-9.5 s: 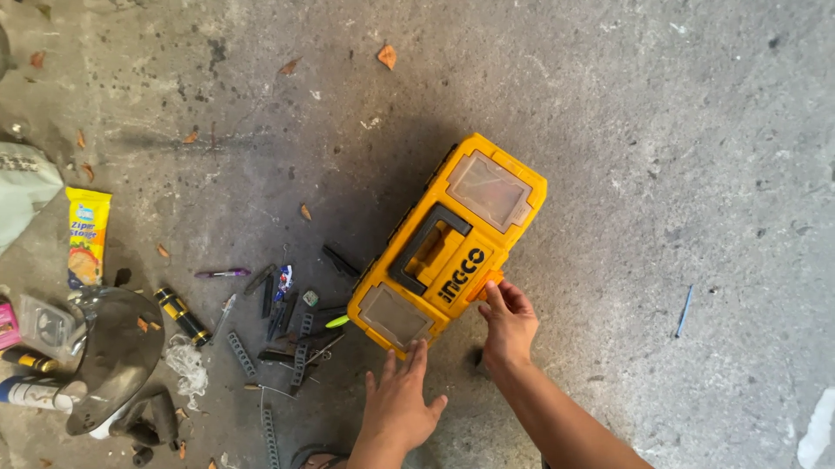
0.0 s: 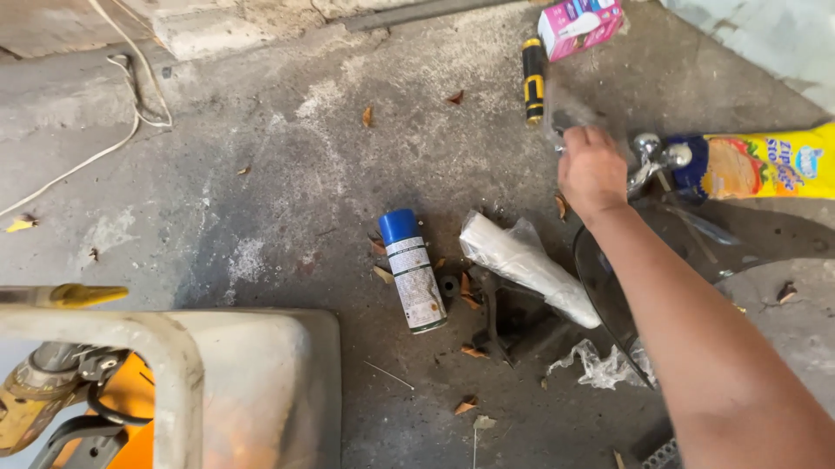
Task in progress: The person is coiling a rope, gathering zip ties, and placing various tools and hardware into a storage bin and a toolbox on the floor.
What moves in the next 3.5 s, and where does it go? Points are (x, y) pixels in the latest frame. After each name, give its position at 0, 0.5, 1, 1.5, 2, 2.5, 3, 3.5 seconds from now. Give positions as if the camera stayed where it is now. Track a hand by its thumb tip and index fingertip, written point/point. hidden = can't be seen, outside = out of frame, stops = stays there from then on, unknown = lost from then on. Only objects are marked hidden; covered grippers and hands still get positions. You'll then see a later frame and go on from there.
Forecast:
clear plastic package of LED strip lights: (577, 124) (449, 253) (392, 443) outside outside outside outside outside
right hand: (568, 154)/(569, 143) (500, 217)/(485, 205) (376, 384)/(365, 388) outside outside outside outside outside

